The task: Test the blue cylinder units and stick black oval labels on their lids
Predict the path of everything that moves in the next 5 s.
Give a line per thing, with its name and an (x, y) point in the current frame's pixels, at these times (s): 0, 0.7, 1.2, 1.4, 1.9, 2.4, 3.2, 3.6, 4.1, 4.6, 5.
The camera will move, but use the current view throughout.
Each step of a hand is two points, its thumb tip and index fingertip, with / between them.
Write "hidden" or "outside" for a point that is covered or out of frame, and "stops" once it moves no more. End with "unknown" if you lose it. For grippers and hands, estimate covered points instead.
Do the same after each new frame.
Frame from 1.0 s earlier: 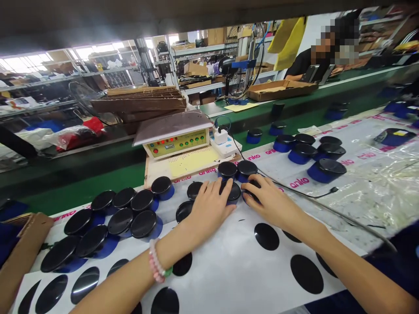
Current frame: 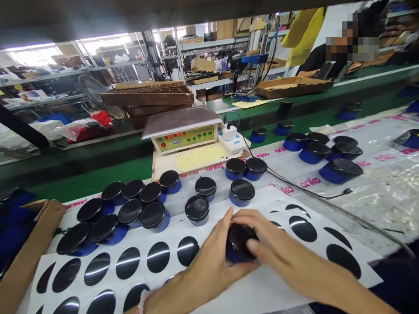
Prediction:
blue cylinder unit with black lid: (242, 192) (242, 192) (242, 192) (242, 192) (242, 192) (242, 192) (242, 192) (242, 192) (242, 192) (251, 226) (251, 227)
blue cylinder unit with black lid: (241, 242) (242, 246) (243, 247) (244, 246) (244, 245) (243, 245) (237, 239) (190, 169) (190, 174) (190, 179) (190, 179)
blue cylinder unit with black lid: (255, 168) (255, 168) (255, 168) (255, 168) (255, 168) (255, 168) (255, 168) (255, 168) (260, 172) (263, 173) (263, 173)
black oval label: (275, 235) (275, 235) (285, 242) (290, 245) (246, 244) (245, 244) (237, 237) (190, 166) (190, 171) (190, 175) (190, 175)
left hand: (253, 271)/(231, 210) (249, 269)/(237, 222) (253, 273)/(240, 223) (256, 273)/(241, 223) (254, 272)/(241, 223) (256, 270)/(242, 224) (229, 243)/(245, 214) (199, 172)/(194, 158) (226, 186)/(219, 167) (254, 244)/(257, 221) (238, 239)/(259, 219)
right hand: (258, 244)/(238, 228) (298, 245)/(270, 247) unknown

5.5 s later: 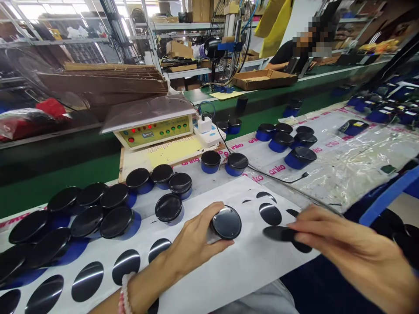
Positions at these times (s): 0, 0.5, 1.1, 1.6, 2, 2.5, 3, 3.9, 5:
blue cylinder unit with black lid: (169, 209) (169, 209) (169, 209) (169, 209) (169, 209) (169, 209) (193, 209) (203, 170) (75, 162)
blue cylinder unit with black lid: (181, 185) (181, 185) (181, 185) (181, 185) (181, 185) (181, 185) (181, 185) (186, 172) (59, 173)
blue cylinder unit with black lid: (226, 224) (224, 225) (224, 226) (224, 225) (226, 225) (201, 204) (80, 158) (7, 186) (7, 186)
blue cylinder unit with black lid: (162, 175) (162, 175) (162, 175) (162, 175) (162, 175) (162, 175) (162, 175) (143, 160) (34, 181)
black oval label: (162, 172) (162, 172) (162, 172) (162, 172) (162, 172) (162, 172) (162, 172) (140, 156) (30, 176)
black oval label: (280, 234) (229, 224) (226, 223) (225, 223) (227, 223) (201, 203) (85, 154) (1, 182) (1, 182)
left hand: (227, 241)/(224, 207) (226, 244)/(222, 204) (228, 245)/(222, 204) (228, 245)/(222, 204) (227, 243)/(224, 202) (208, 217)/(210, 193) (105, 173)/(90, 150) (136, 171)/(144, 148) (11, 164)/(18, 151)
right hand: (297, 233)/(292, 228) (239, 211)/(242, 225) (237, 213)/(240, 224) (236, 218)/(237, 227) (234, 211)/(241, 224) (243, 196)/(245, 204) (186, 228)/(174, 194) (182, 181)/(185, 158) (83, 147)/(74, 133)

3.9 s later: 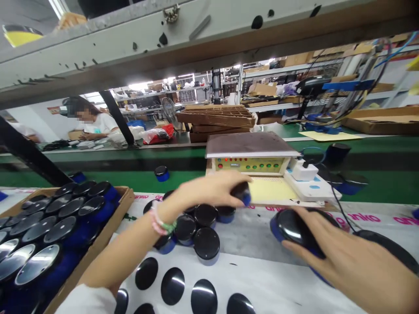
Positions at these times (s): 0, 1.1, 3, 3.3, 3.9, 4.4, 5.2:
blue cylinder unit with black lid: (321, 237) (191, 176) (231, 202) stops
blue cylinder unit with black lid: (289, 228) (181, 183) stops
blue cylinder unit with black lid: (241, 193) (169, 184) stops
blue cylinder unit with black lid: hidden hidden (317, 242) (321, 248) (353, 291) (358, 308) outside
blue cylinder unit with black lid: (382, 253) (382, 253) (382, 253) (391, 262) (345, 235) stops
black oval label: (240, 188) (165, 177) stops
left hand: (237, 202)/(246, 183) (161, 165)/(164, 157) (303, 249)/(322, 234) (303, 249)/(323, 235) outside/(344, 254) outside/(351, 276) outside/(357, 279)
right hand: (283, 236)/(287, 207) (201, 167)/(198, 155) outside outside/(400, 250) outside outside outside

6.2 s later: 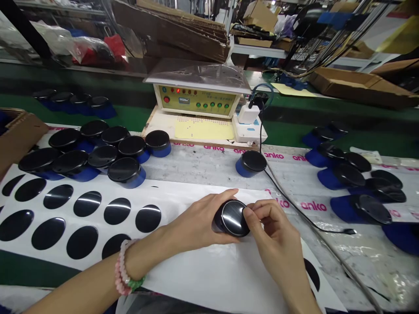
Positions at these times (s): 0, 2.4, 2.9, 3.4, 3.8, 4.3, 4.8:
blue cylinder unit with black lid: (231, 219) (185, 157) stops
blue cylinder unit with black lid: (251, 164) (241, 214) (244, 221) (241, 227) (241, 228) (240, 228) (244, 228)
black oval label: (235, 218) (185, 153) stops
left hand: (240, 244)/(237, 191) (240, 240)/(254, 213) (231, 234)/(256, 216) (247, 253)/(246, 204) (248, 252)/(249, 206) (244, 251)/(248, 206) (248, 253)/(248, 208)

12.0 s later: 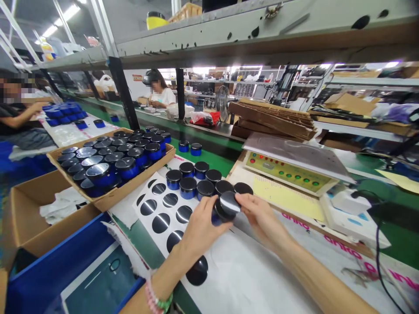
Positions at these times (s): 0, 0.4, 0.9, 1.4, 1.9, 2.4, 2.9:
blue cylinder unit with black lid: (223, 210) (224, 225) (223, 226) (224, 226) (224, 226) (219, 158) (218, 156)
black oval label: (230, 203) (228, 219) (226, 221) (227, 222) (227, 223) (220, 154) (219, 153)
left hand: (227, 221)/(220, 195) (230, 240)/(224, 210) (229, 240)/(224, 210) (229, 238)/(225, 211) (229, 236)/(225, 210) (225, 168)/(225, 152) (249, 196)/(257, 183)
right hand: (238, 191)/(237, 203) (234, 208)/(242, 221) (232, 210)/(239, 221) (231, 211)/(239, 221) (231, 212)/(237, 211) (247, 204)/(244, 209) (234, 241)/(225, 240)

